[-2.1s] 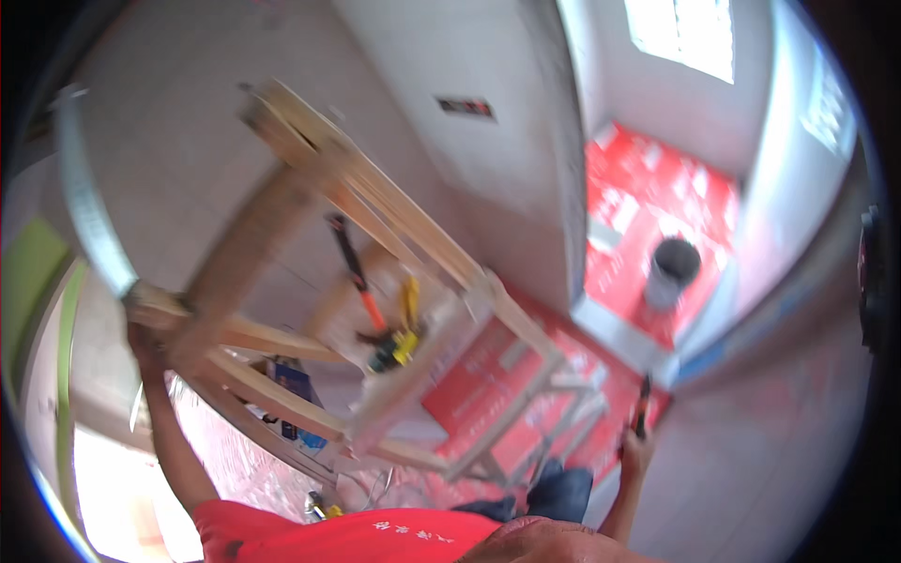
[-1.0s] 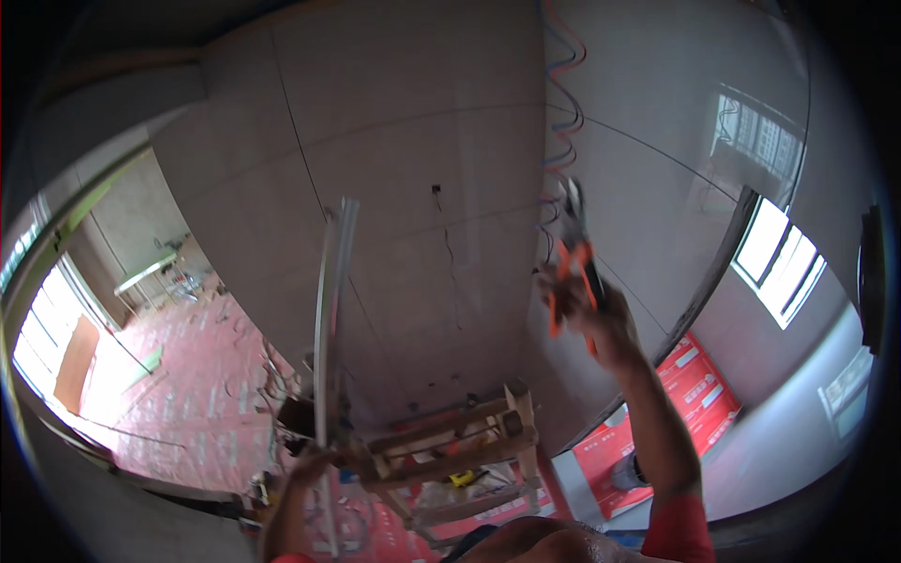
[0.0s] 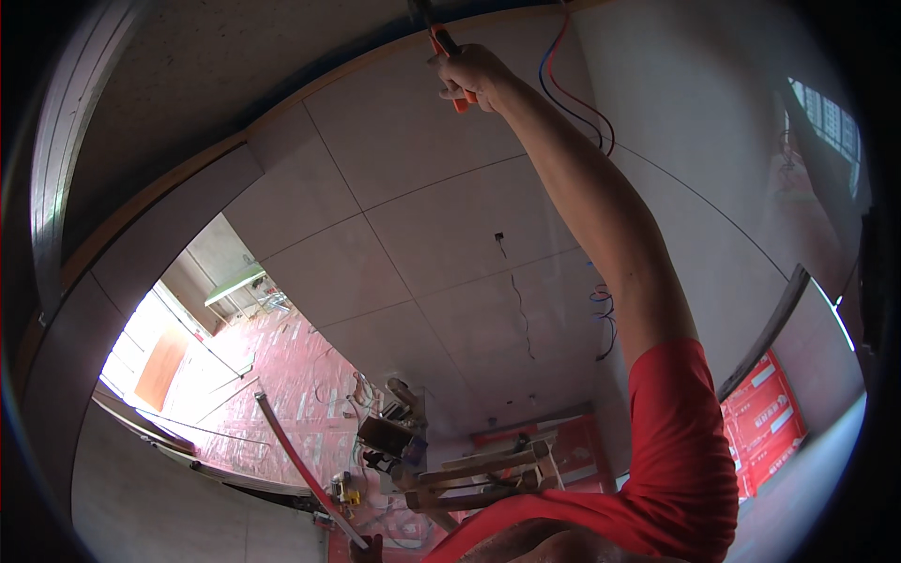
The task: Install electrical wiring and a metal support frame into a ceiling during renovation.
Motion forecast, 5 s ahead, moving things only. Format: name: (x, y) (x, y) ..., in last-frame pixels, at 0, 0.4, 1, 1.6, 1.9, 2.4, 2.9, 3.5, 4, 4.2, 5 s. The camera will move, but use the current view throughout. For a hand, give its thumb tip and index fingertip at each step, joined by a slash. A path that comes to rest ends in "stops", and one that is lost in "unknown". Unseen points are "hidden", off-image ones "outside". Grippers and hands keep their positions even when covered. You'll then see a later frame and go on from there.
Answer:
orange and black pliers: (445, 49) (443, 44) (429, 44) (437, 47) (435, 46) (427, 37) (431, 52) (441, 32) (362, 317) (332, 459) (346, 513)
long silver metal channel: (310, 483) (286, 476) (313, 454) (307, 465) (306, 466) (319, 462) (325, 460) (334, 464) (275, 418) (253, 411) (263, 436)
left hand: (394, 524)/(384, 524) (390, 521)/(381, 521) (382, 523)/(374, 524) (386, 535)/(377, 537) (388, 536)/(379, 537) (389, 535)/(379, 537) (391, 533)/(382, 535) (396, 533)/(386, 535) (341, 493)/(329, 489) (314, 459)/(308, 447) (333, 498)/(319, 495)
right hand: (441, 81)/(442, 77) (441, 71)/(444, 76) (441, 63)/(413, 57) (432, 77)/(441, 87) (436, 76)/(447, 79) (431, 73)/(441, 59) (426, 53)/(419, 77) (445, 33)/(420, 60) (367, 336)/(362, 338) (348, 479)/(345, 464) (427, 20)/(423, 3)

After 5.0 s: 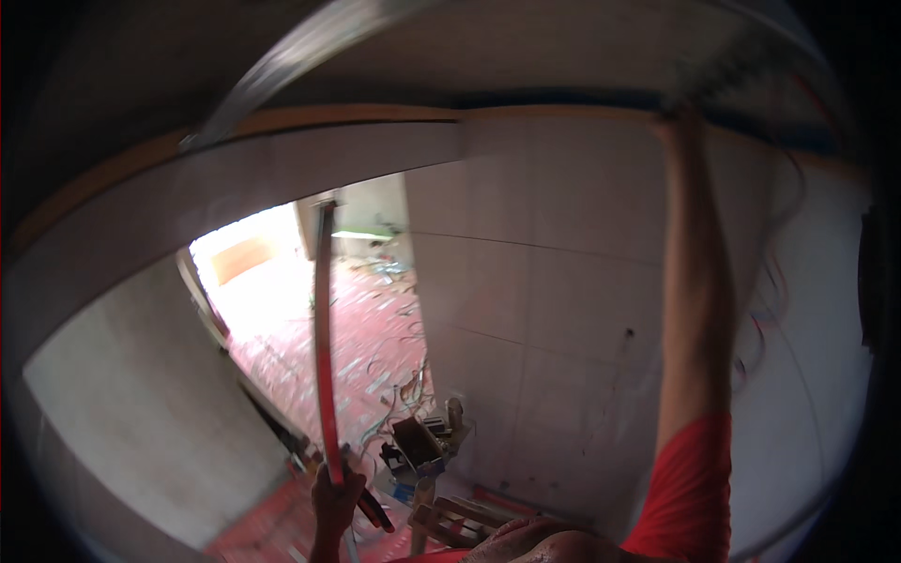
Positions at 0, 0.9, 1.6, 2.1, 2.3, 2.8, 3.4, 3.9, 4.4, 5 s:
orange and black pliers: (358, 495) hidden (607, 272) (653, 167) (655, 165) (664, 161) (653, 166) (651, 170) (661, 163) (661, 158)
long silver metal channel: (327, 387) (392, 370) (301, 394) (292, 380) (292, 381) (300, 378) (301, 381) (302, 381) (305, 380) (311, 380)
left hand: (356, 477)/(343, 467) (394, 473)/(374, 460) (351, 465)/(344, 458) (343, 472)/(335, 460) (343, 477)/(340, 462) (351, 476)/(342, 464) (350, 477)/(343, 464) (349, 482)/(343, 465) (346, 487)/(350, 465) (353, 470)/(350, 470)
right hand: (660, 104)/(663, 86) (407, 485)/(400, 479) (585, 318)/(573, 296) (638, 206)/(636, 200) (641, 204)/(639, 196) (652, 198)/(652, 193) (647, 184)/(633, 173) (640, 192)/(638, 195) (650, 188)/(649, 201) (652, 184)/(652, 190)

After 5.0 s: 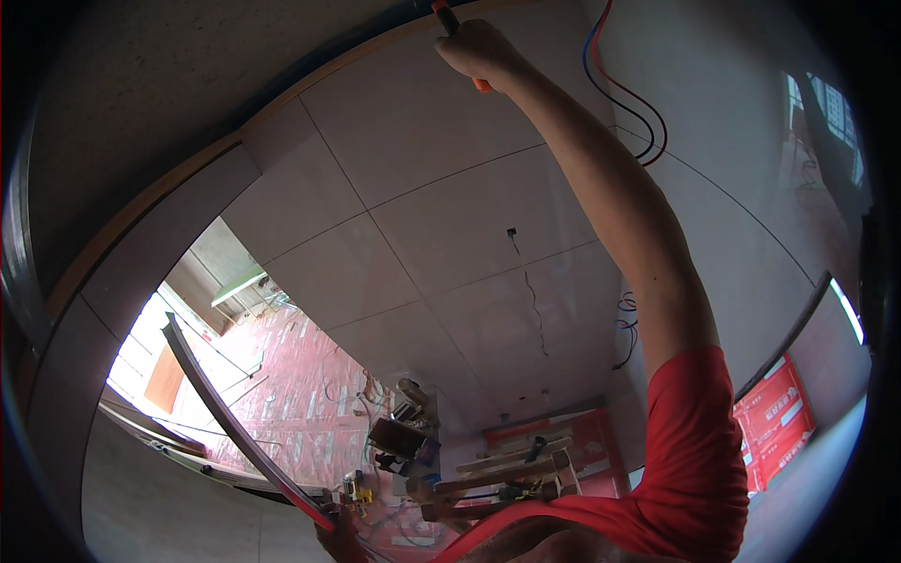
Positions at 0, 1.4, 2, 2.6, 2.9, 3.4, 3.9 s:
orange and black pliers: (449, 21) (443, 17) (435, 33) (445, 22) (440, 19) (416, 129) (335, 475)
long silver metal channel: (246, 448) (248, 445) (248, 445) (251, 443) (251, 444) (239, 444) (233, 425)
left hand: (340, 509)/(339, 509) (344, 510)/(335, 508) (342, 509)/(333, 507) (344, 510)/(334, 504) (347, 512)/(335, 506) (344, 507)/(331, 500) (331, 471)/(323, 463)
right hand: (452, 51)/(457, 59) (447, 46)/(457, 56) (441, 24)/(416, 57) (444, 50)/(455, 58) (437, 45)/(445, 55) (402, 163)/(421, 178) (365, 495)/(374, 476)

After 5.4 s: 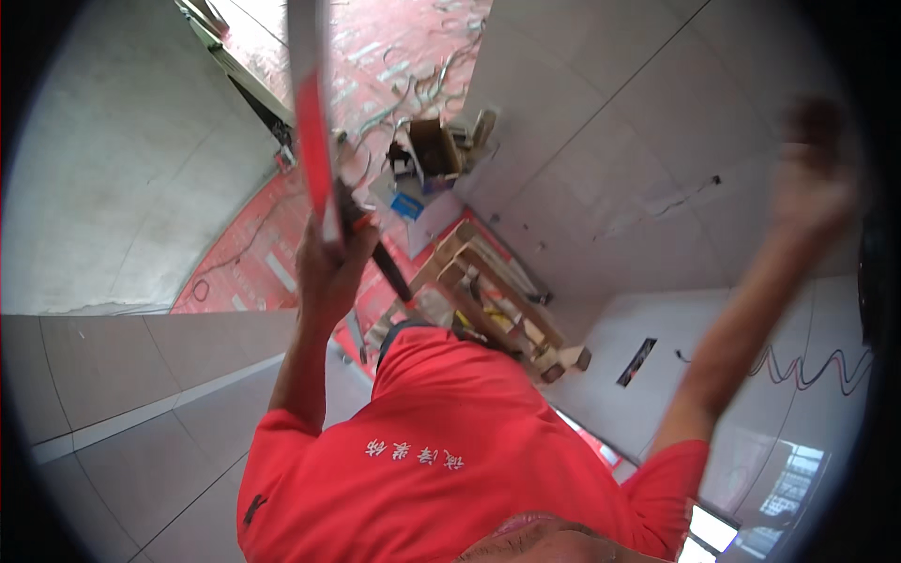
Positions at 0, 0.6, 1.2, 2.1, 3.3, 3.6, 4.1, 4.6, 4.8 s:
orange and black pliers: (369, 239) (514, 218) (589, 310) (569, 337) hidden hidden hidden hidden hidden
long silver metal channel: (317, 155) (437, 125) (494, 19) (533, 28) (672, 99) stops
left hand: (370, 234)/(348, 207) (457, 165)/(433, 126) outside (537, 47)/(519, 34) unknown
right hand: (817, 141)/(794, 105) (491, 264)/(503, 254) (577, 330)/(597, 333) (565, 337)/(584, 344) unknown

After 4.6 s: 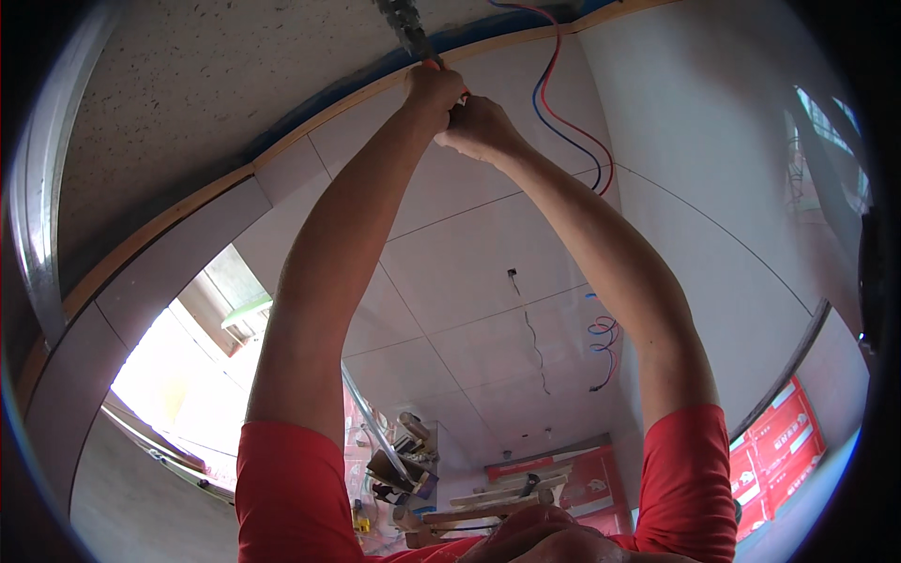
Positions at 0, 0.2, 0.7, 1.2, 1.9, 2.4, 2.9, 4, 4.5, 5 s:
left hand: (456, 71)/(451, 77) (463, 88)/(452, 87) (448, 78)/(436, 81) (446, 66)/(430, 75) (468, 82)/(453, 94) (457, 60)/(456, 69) (467, 71)/(454, 90) (445, 98)/(421, 86) (349, 464)/(332, 446) (345, 506)/(333, 492)
right hand: (442, 127)/(450, 129) (433, 138)/(448, 142) (414, 133)/(446, 140) (428, 112)/(465, 91) (445, 135)/(441, 141) (455, 116)/(456, 124) (457, 118)/(435, 118) (457, 105)/(426, 106) (457, 110)/(457, 115) (449, 114)/(455, 118)

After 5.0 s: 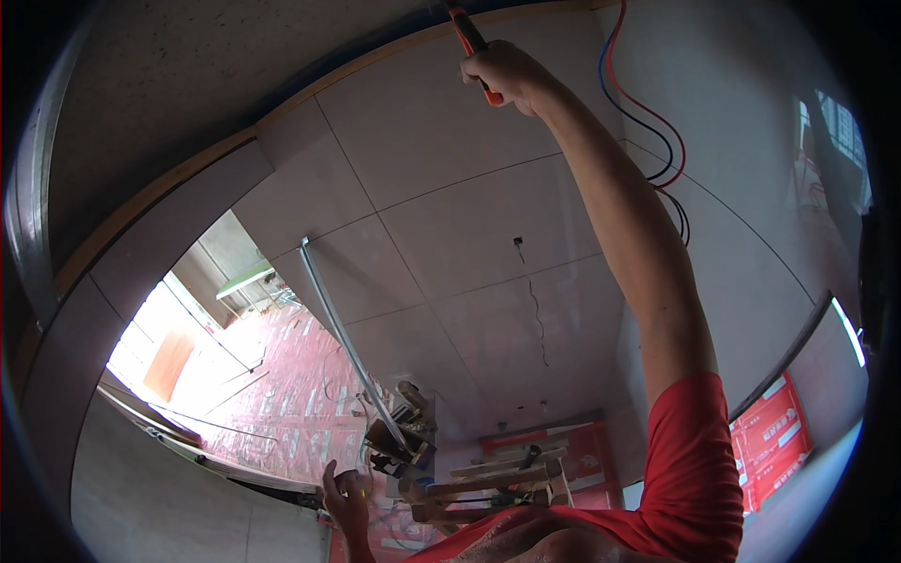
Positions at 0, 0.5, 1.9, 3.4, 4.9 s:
right hand: (468, 76)/(474, 81) (469, 66)/(451, 72) (462, 64)/(440, 70) (461, 80)/(470, 93) (462, 61)/(451, 63)

